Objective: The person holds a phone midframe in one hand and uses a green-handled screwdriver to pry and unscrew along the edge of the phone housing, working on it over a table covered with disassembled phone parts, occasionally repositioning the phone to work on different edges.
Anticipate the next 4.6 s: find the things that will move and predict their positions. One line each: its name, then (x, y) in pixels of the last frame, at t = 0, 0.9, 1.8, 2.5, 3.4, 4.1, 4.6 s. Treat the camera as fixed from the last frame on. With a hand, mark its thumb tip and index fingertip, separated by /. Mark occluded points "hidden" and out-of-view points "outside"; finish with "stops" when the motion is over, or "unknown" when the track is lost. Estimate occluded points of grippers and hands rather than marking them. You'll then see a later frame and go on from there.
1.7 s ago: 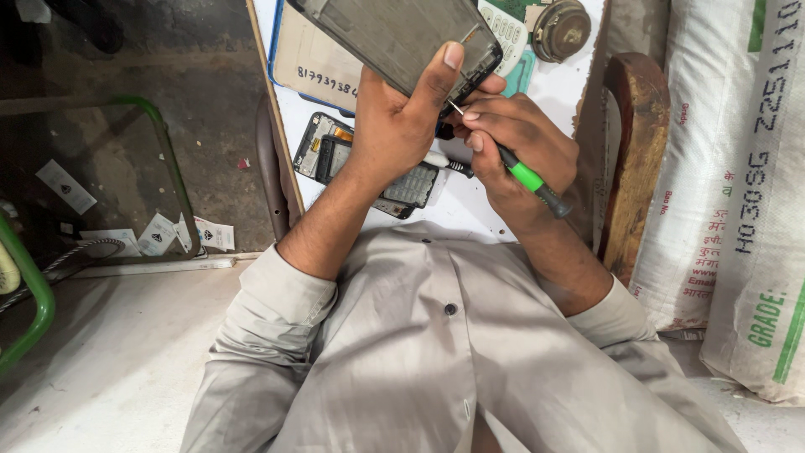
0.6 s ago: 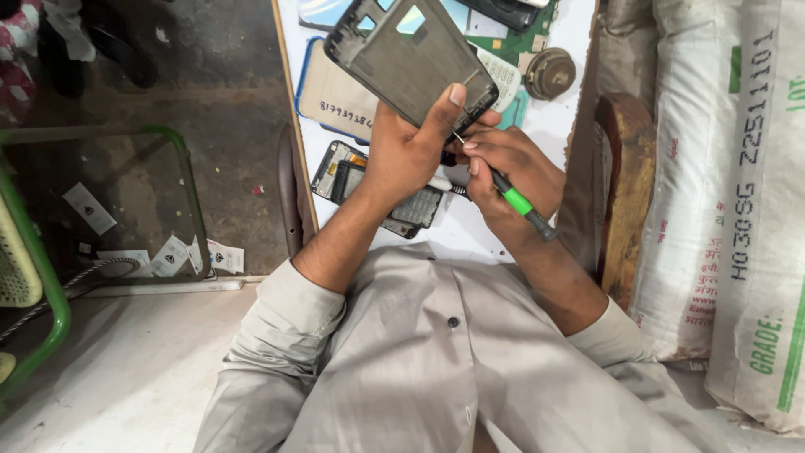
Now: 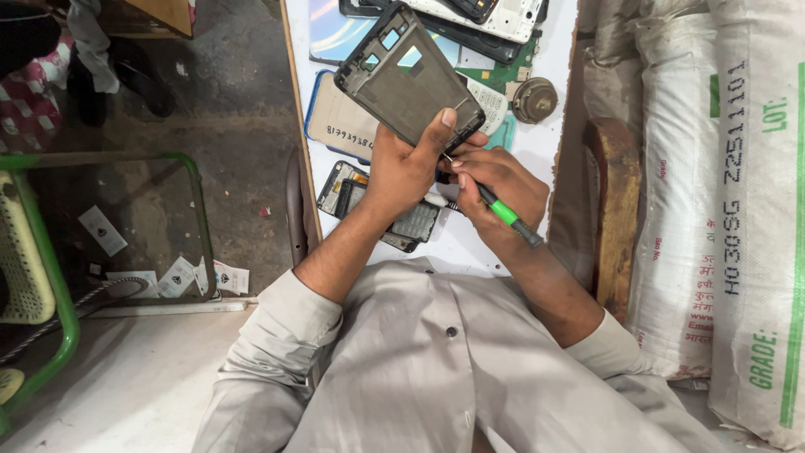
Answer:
gray phone midframe with black rim: (410, 81) (402, 84) (425, 63) (421, 62) (391, 85) (397, 91) (398, 88)
green-handled screwdriver: (498, 206) (504, 204) (489, 183) (491, 179) (500, 207) (497, 208) (490, 208)
left hand: (449, 113)/(462, 114) (445, 106)/(461, 111) (451, 82)/(466, 90) (448, 75)/(460, 90) (433, 106)/(455, 112) stops
right hand: (459, 171)/(463, 164) (467, 172)/(462, 164) (456, 146)/(454, 136) (458, 136)/(455, 128) (466, 173)/(461, 165) (464, 168)/(464, 163) (454, 171)/(454, 166)

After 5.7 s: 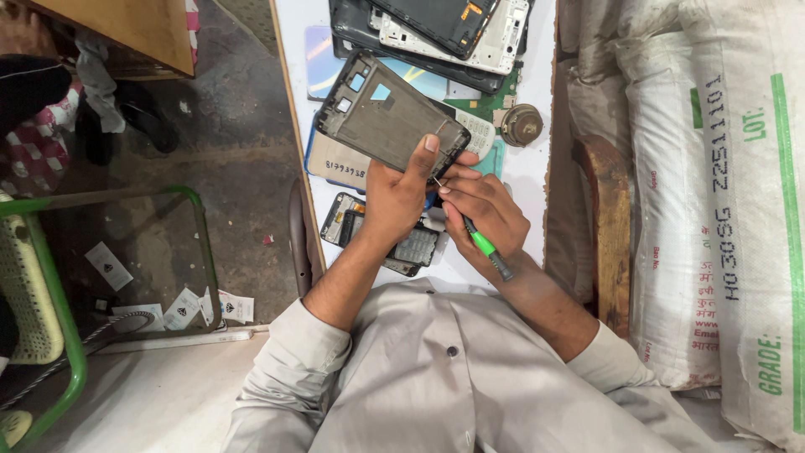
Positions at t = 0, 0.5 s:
gray phone midframe with black rim: (391, 120) (403, 99)
green-handled screwdriver: (478, 238) (479, 212)
left hand: (428, 141)/(451, 146) (428, 113)/(447, 123)
right hand: (445, 199)/(450, 193) (448, 175)/(445, 164)

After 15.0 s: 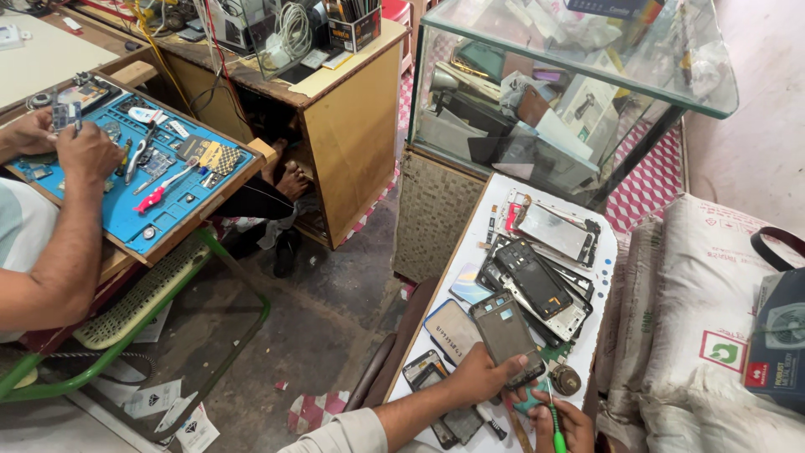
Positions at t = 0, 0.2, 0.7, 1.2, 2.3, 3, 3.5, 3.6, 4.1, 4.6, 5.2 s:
green-handled screwdriver: (557, 434) (559, 432) (566, 424) (572, 427) stops

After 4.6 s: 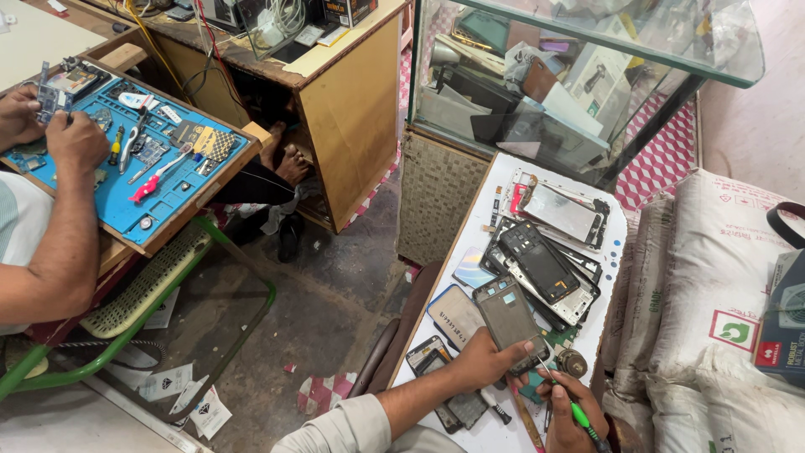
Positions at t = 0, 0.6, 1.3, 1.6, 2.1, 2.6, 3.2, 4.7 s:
gray phone midframe with black rim: (511, 323) (512, 323) (512, 323) (512, 324) (512, 325) (507, 333) (493, 332) (493, 334)
green-handled screwdriver: (576, 410) (578, 409) (578, 408) (578, 410) (577, 410) (576, 423) (562, 439) (552, 435)
left hand: (530, 343)/(529, 352) (530, 342)/(531, 351) (531, 343)/(532, 351) (531, 343)/(532, 351) (531, 344)/(530, 353) (526, 353)/(526, 358) (516, 355)/(523, 368) (513, 359)/(514, 372)
right hand: (559, 380)/(555, 367) (560, 379)/(554, 366) (558, 381)/(555, 364) (560, 381)/(555, 366) (558, 382)/(554, 365) (555, 398)/(559, 384) (536, 415)/(545, 409) (522, 413)/(528, 405)

